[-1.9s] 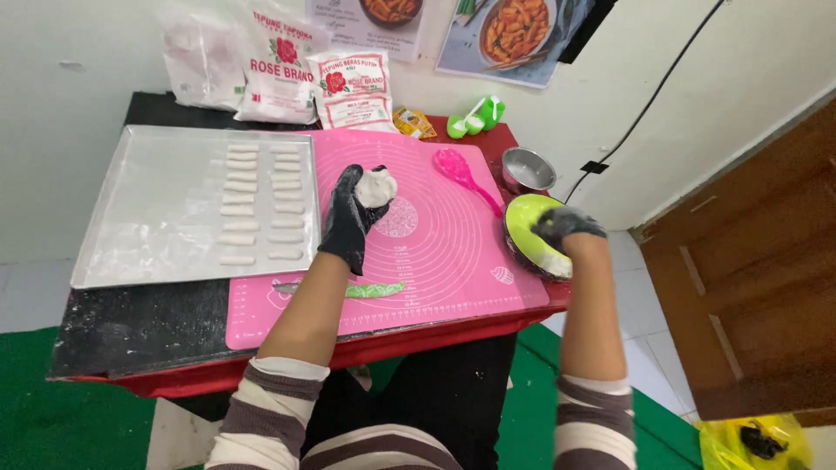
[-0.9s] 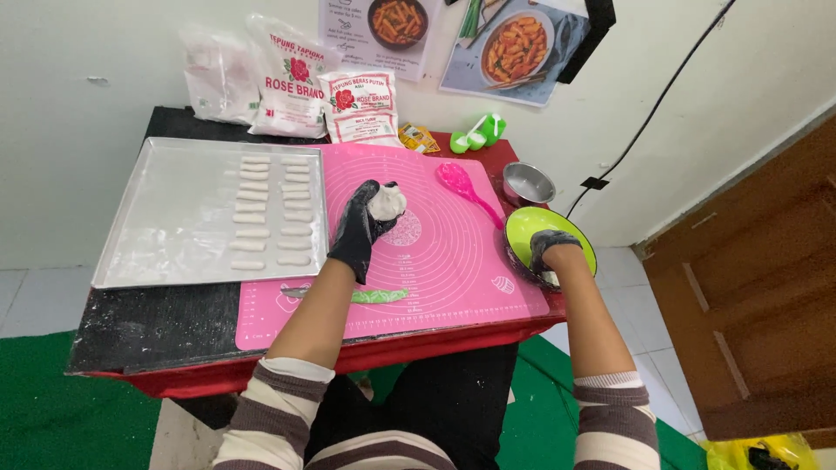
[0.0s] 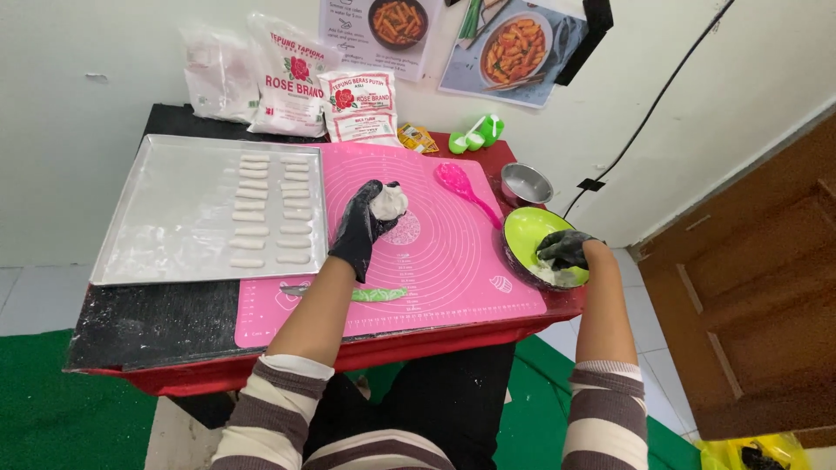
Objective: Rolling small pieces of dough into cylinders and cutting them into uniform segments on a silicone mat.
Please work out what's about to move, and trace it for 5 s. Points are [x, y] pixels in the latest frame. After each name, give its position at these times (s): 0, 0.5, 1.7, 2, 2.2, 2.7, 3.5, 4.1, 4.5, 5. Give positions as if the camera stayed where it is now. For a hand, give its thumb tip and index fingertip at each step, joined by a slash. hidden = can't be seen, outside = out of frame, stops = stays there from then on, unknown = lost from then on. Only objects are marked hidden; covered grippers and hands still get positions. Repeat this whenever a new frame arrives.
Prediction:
white dough ball: [388, 202] [387, 200] [398, 197] [392, 197] [392, 193] [394, 192] [390, 183] [408, 181] stops
small white dough scrap: [547, 261] [549, 239] hidden hidden hidden hidden hidden hidden hidden hidden
left hand: [387, 175]/[397, 180] [374, 176]/[392, 180] [393, 177]/[399, 185] [404, 179]/[402, 184] [407, 182]/[402, 183] [416, 191]/[406, 179] [379, 164]/[393, 166] [381, 164]/[408, 161] [379, 161]/[409, 161] [385, 166]/[407, 166]
right hand: [537, 254]/[537, 242] [544, 233]/[545, 225] [429, 179]/[423, 164] [404, 183]/[402, 171] [393, 191]/[395, 183] [398, 192]/[400, 186] [417, 185]/[407, 185] [405, 175]/[405, 176] [420, 171]/[408, 174] [413, 178]/[411, 174]

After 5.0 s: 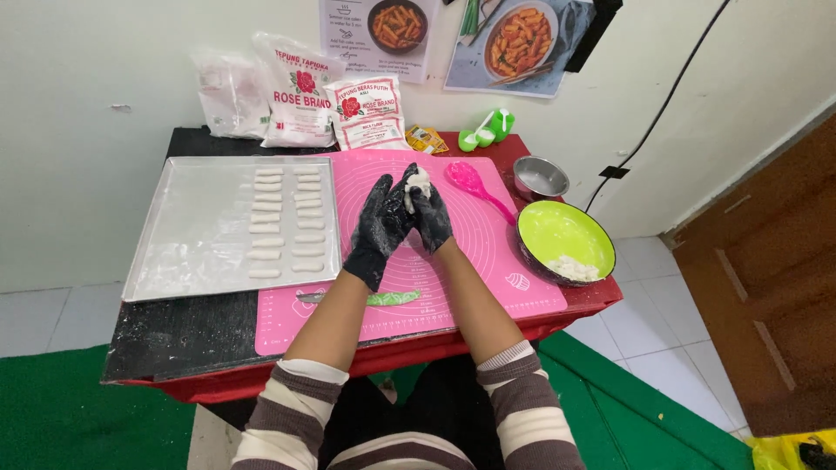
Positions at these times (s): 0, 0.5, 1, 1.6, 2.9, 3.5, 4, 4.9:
white dough ball: [417, 188] [413, 190] [414, 197] [414, 199] [401, 194] [394, 191] [397, 190] [405, 199]
left hand: [388, 173]/[411, 171] [376, 172]/[408, 170] [388, 175]/[413, 175] [388, 173]/[412, 181] [388, 170]/[401, 173] [377, 170]/[398, 169] [398, 180]/[400, 175] [415, 173]/[408, 173]
right hand: [419, 182]/[418, 178] [415, 181]/[417, 178] [413, 182]/[412, 183] [404, 179]/[407, 187] [386, 204]/[396, 198] [392, 194]/[387, 197] [400, 212]/[404, 191] [416, 181]/[410, 185]

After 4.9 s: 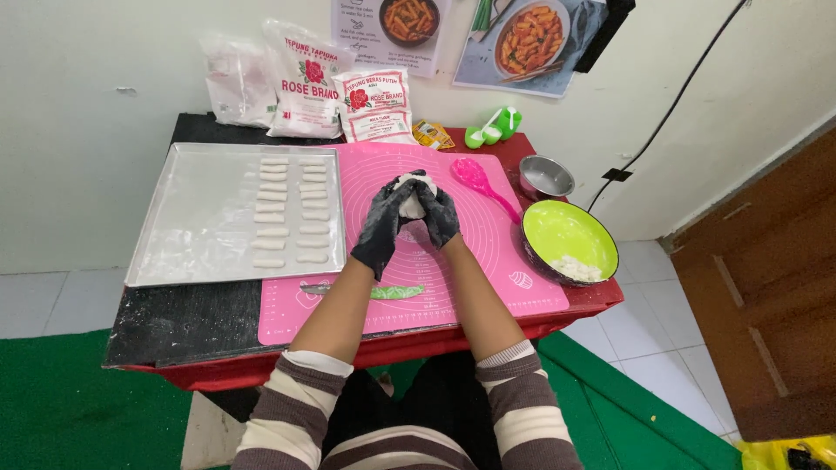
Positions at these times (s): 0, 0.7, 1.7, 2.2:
white dough ball: [414, 196] [412, 201] [408, 226] [411, 220]
left hand: [427, 170]/[419, 169] [408, 174]/[416, 173] [417, 193]/[403, 192] [416, 181]/[413, 195]
right hand: [425, 178]/[419, 182] [430, 175]/[422, 182] [403, 204]/[403, 214] [415, 196]/[410, 199]

